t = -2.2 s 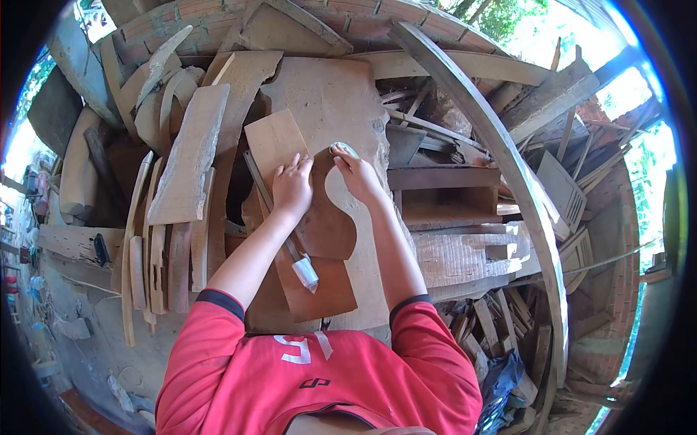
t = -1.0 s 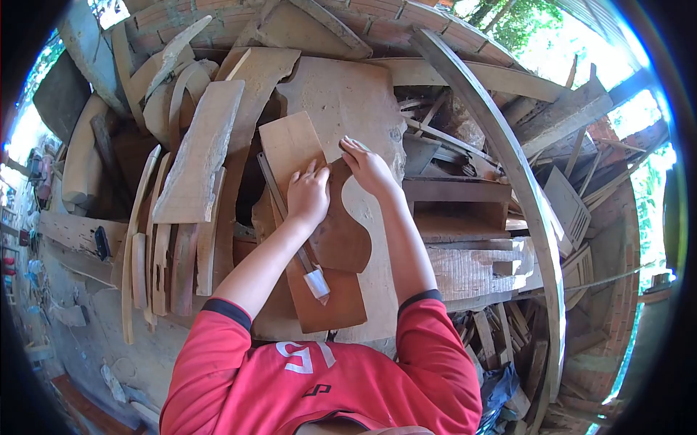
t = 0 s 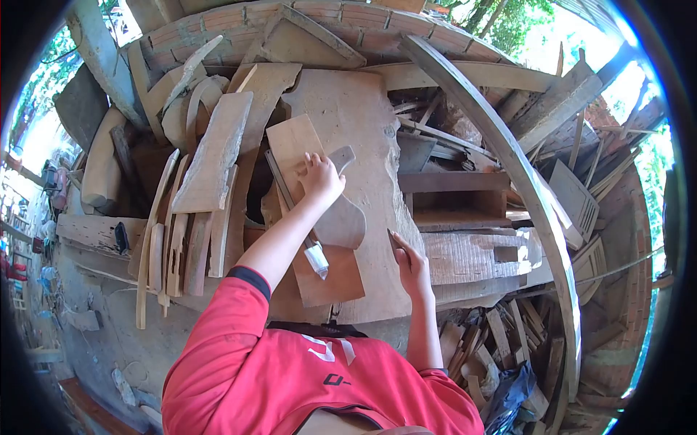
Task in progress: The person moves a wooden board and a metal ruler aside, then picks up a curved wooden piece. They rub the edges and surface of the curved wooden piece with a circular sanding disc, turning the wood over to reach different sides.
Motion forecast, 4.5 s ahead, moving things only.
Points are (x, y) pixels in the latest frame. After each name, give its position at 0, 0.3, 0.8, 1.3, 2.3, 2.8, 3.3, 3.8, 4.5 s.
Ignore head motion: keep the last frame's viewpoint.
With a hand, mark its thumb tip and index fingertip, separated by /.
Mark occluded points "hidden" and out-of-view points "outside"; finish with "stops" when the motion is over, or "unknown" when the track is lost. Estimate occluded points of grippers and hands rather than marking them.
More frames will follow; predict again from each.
curved dark wooden piece: (337, 209) (364, 191) (333, 180) (322, 192) (337, 195) stops
round green and brown sanding disc: (396, 244) (416, 262) (425, 271) (404, 268) (385, 250) (373, 230) (362, 190) (379, 229) (374, 219)
left hand: (341, 178)/(321, 158) (390, 158)/(385, 125) (367, 216)/(384, 219) (347, 230)/(363, 229) (327, 213)/(326, 168) (332, 173)/(308, 153) (330, 174)/(307, 156) stops
right hand: (399, 250)/(396, 234) (419, 267)/(417, 254) (429, 272)/(426, 262) (408, 270)/(404, 260) (385, 260)/(384, 242) (365, 248)/(363, 230) (350, 202)/(348, 188) (368, 246)/(365, 227) (367, 232)/(368, 213)

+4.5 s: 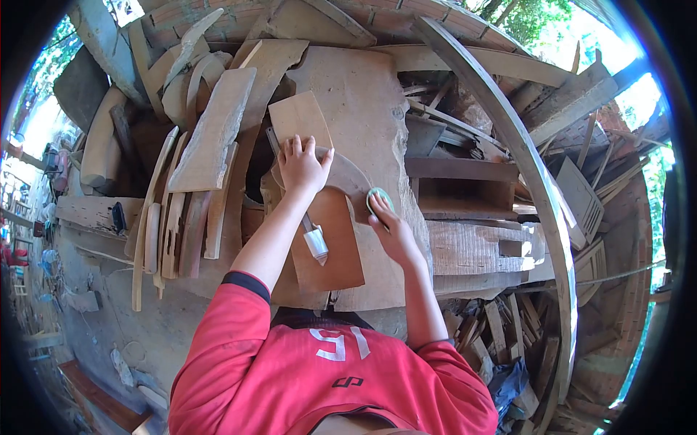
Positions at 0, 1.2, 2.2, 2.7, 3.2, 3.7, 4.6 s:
curved dark wooden piece: (341, 174) (342, 175) (343, 177) (341, 174) (341, 176) (344, 177) (345, 191)
round green and brown sanding disc: (379, 203) (375, 213) (371, 219) (370, 196) (371, 192) (377, 228) (368, 222)
left hand: (330, 151)/(309, 138) (329, 150)/(309, 136) (333, 155)/(310, 136) (333, 155)/(307, 136) (333, 155)/(308, 137) (332, 157)/(311, 134) (343, 153)/(328, 122)
right hand: (371, 217)/(372, 197) (366, 230)/(366, 209) (361, 241)/(360, 219) (358, 213)/(359, 192) (360, 207)/(359, 186) (369, 247)/(371, 224) (360, 239)/(362, 218)

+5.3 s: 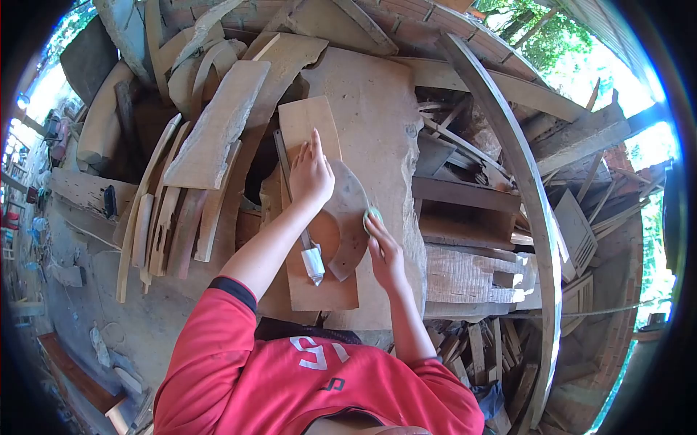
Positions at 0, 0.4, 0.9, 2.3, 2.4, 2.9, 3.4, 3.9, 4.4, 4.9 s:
curved dark wooden piece: (347, 207) (345, 209) (345, 207) (363, 204) (369, 199) (347, 219) (344, 218) (349, 219) stops
round green and brown sanding disc: (372, 221) (340, 162) (349, 167) (390, 249) (392, 248) (401, 255) (405, 245) (383, 218) (384, 186) (390, 207)
left hand: (322, 158)/(312, 130) (318, 159)/(310, 137) (319, 160)/(317, 144) (354, 252)/(373, 224) (345, 245)/(368, 223) (304, 239)/(332, 240) (328, 217)/(338, 196) (358, 190)/(353, 163) stops
right hand: (370, 240)/(368, 220) (343, 178)/(336, 161) (353, 176)/(347, 163) (394, 247)/(392, 235) (396, 246)/(394, 234) (407, 250)/(406, 239) (409, 243)/(411, 230) (360, 225)/(369, 205) (374, 190)/(378, 175) (371, 215)/(376, 197)

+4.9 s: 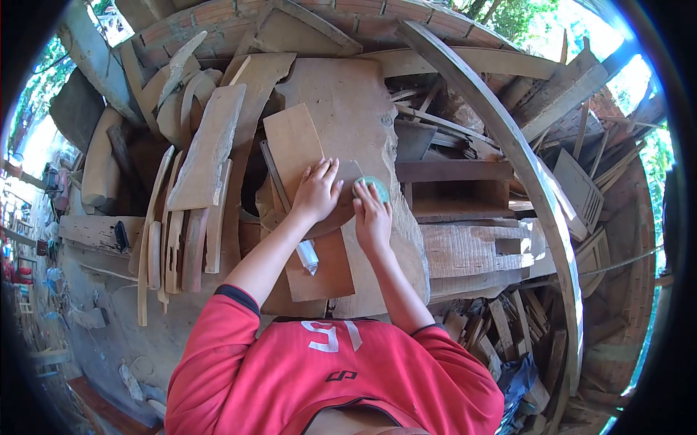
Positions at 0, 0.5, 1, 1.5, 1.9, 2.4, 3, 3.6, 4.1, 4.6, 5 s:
round green and brown sanding disc: (371, 191) (370, 180) (370, 193) (374, 197) (366, 168) (369, 175) (374, 182) (371, 178) (377, 194) (368, 170) (374, 186)
right hand: (355, 202)/(357, 185) (349, 188)/(352, 173) (349, 207)/(351, 191) (352, 211)/(354, 192) (345, 175)/(347, 162) (347, 184)/(350, 168) (354, 189)/(355, 177) (348, 185)/(351, 174) (356, 200)/(360, 185) (346, 177)/(352, 162) (353, 192)/(358, 175)

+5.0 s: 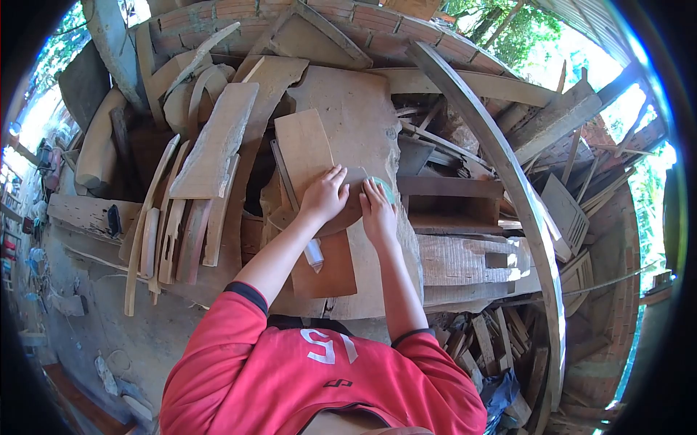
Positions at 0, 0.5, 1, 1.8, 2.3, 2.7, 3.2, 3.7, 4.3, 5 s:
curved dark wooden piece: (345, 214) (346, 213) (348, 213) (346, 214) (347, 213) (348, 213) (347, 213) (348, 213) (342, 209) (337, 198)
round green and brown sanding disc: (380, 192) (379, 187) (373, 183) (377, 195) (377, 197) (378, 195) (374, 189) (378, 198) (387, 232) (405, 257)
right hand: (361, 196)/(366, 181) (363, 190)/(366, 178) (367, 183)/(368, 174) (368, 200)/(371, 188) (373, 206)/(376, 191) (371, 207)/(374, 191) (373, 200)/(374, 185) (370, 210)/(372, 195) (395, 232)/(389, 226) (413, 259)/(410, 247)

